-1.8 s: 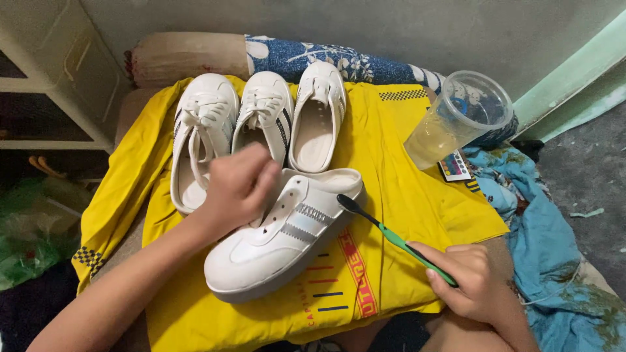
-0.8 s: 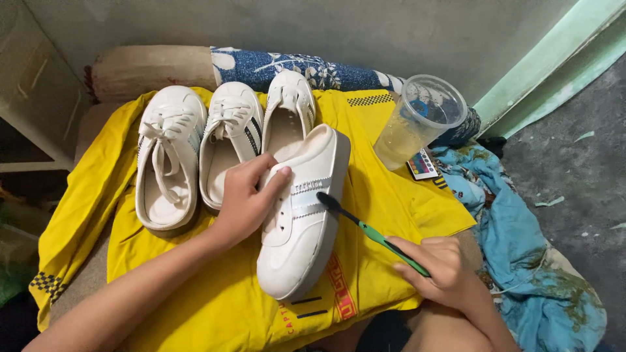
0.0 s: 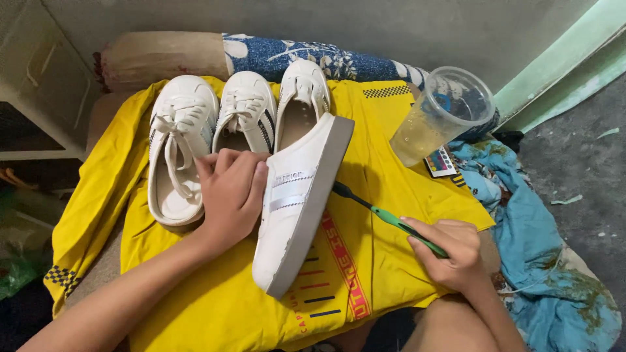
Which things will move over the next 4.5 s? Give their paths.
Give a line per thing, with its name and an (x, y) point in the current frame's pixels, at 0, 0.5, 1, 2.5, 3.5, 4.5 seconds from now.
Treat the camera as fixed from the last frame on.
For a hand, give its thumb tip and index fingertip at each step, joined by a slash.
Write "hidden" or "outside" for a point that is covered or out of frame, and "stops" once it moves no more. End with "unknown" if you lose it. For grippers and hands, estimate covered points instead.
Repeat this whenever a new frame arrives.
green and black toothbrush: (389, 217) (432, 194) (385, 225) (397, 226) (396, 232) (396, 236)
right hand: (410, 237)/(403, 219) (445, 225)/(450, 210) (408, 246)/(402, 226) (423, 248)/(419, 229) (427, 256)/(420, 232) (432, 257)/(420, 235)

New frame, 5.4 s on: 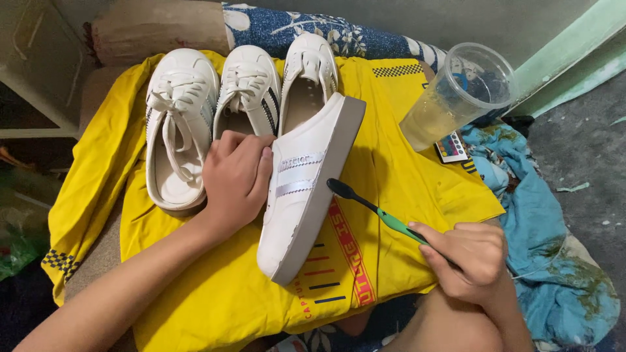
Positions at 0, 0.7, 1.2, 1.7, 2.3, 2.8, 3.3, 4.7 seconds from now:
green and black toothbrush: (393, 222) (376, 215) (408, 196) (390, 219) (396, 218) (404, 202) (404, 199) (383, 234)
right hand: (425, 245)/(413, 224) (405, 237)/(397, 216) (431, 229)/(429, 205) (415, 244)/(407, 220) (423, 237)/(413, 219) (425, 227)/(422, 208) (424, 224)/(420, 206) (409, 259)/(401, 237)

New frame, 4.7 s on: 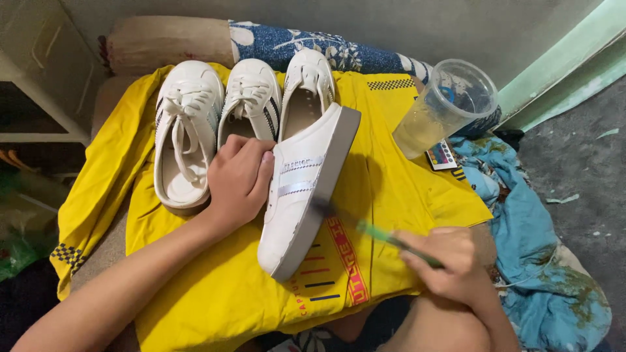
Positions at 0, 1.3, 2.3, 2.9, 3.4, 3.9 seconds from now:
white slip-on sneaker with silver stripes: (305, 190) (298, 189) (300, 185) (290, 190) (292, 192) (295, 193)
green and black toothbrush: (377, 233) (386, 293) (426, 286) (463, 278) (426, 267) (450, 307)
left hand: (267, 154)/(275, 153) (260, 160)/(267, 154) (261, 154)/(267, 154) (254, 166)/(261, 160) (254, 171)/(259, 162) (258, 170)/(262, 162)
right hand: (400, 256)/(393, 235) (423, 306)/(409, 290) (424, 318)/(435, 304) (466, 315)/(475, 297) (431, 304)/(435, 283) outside/(461, 337)

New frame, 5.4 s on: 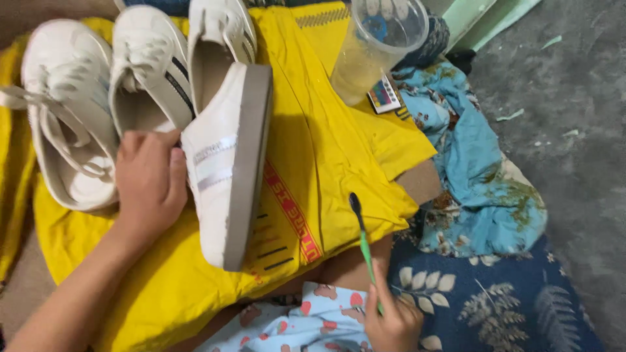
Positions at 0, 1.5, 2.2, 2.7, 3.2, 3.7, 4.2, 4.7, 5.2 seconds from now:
white slip-on sneaker with silver stripes: (226, 166) (225, 179) (223, 180) (224, 174) stops
green and black toothbrush: (366, 250) (331, 168) (300, 198) (313, 177) (307, 198) (303, 211) (292, 207) (314, 163) (315, 161)
left hand: (176, 152)/(179, 138) (171, 165)/(180, 145) (171, 159)/(177, 141) (172, 157)/(178, 140) stops
right hand: (375, 284)/(376, 265) (377, 210)/(378, 182) (333, 223)/(330, 205) (346, 198)/(344, 185) (346, 211)/(341, 197) (338, 225)/(329, 212) (330, 222)/(321, 206) (347, 179)/(339, 173) (347, 178)/(338, 176)

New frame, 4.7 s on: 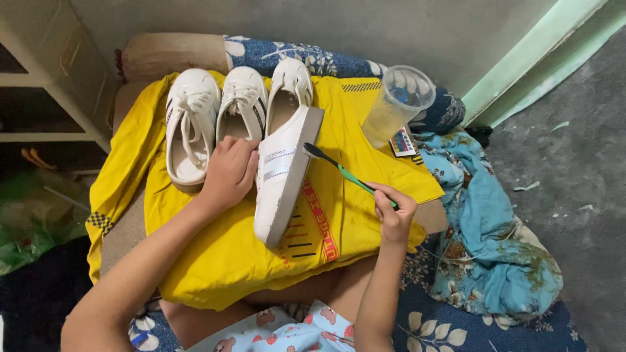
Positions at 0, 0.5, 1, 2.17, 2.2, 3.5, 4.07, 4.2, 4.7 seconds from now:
green and black toothbrush: (350, 176) (351, 175) (345, 179) (343, 175) (345, 174) (347, 161) (328, 178) (329, 173) (338, 168)
right hand: (374, 190)/(368, 186) (374, 190)/(367, 189) (365, 196)/(359, 192) (361, 196)/(359, 189) (362, 194)/(361, 188) (368, 176)/(369, 165) (348, 196)/(348, 182) (353, 188)/(353, 179) (361, 183)/(360, 173)

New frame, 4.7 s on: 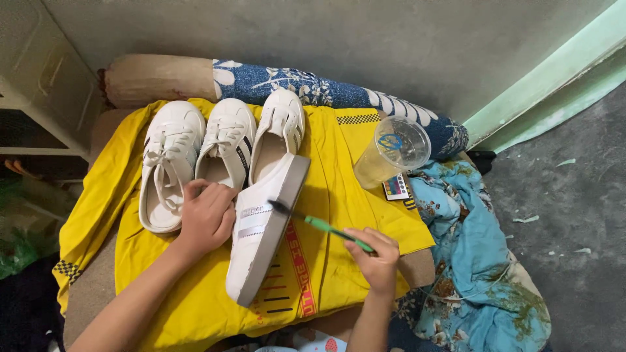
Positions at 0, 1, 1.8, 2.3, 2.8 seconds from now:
green and black toothbrush: (321, 225) (316, 235) (320, 234) (334, 225) (326, 235)
right hand: (344, 244)/(344, 232) (335, 254)/(331, 244) (338, 256)/(336, 244) (349, 249)/(349, 239) (342, 254)/(341, 245)

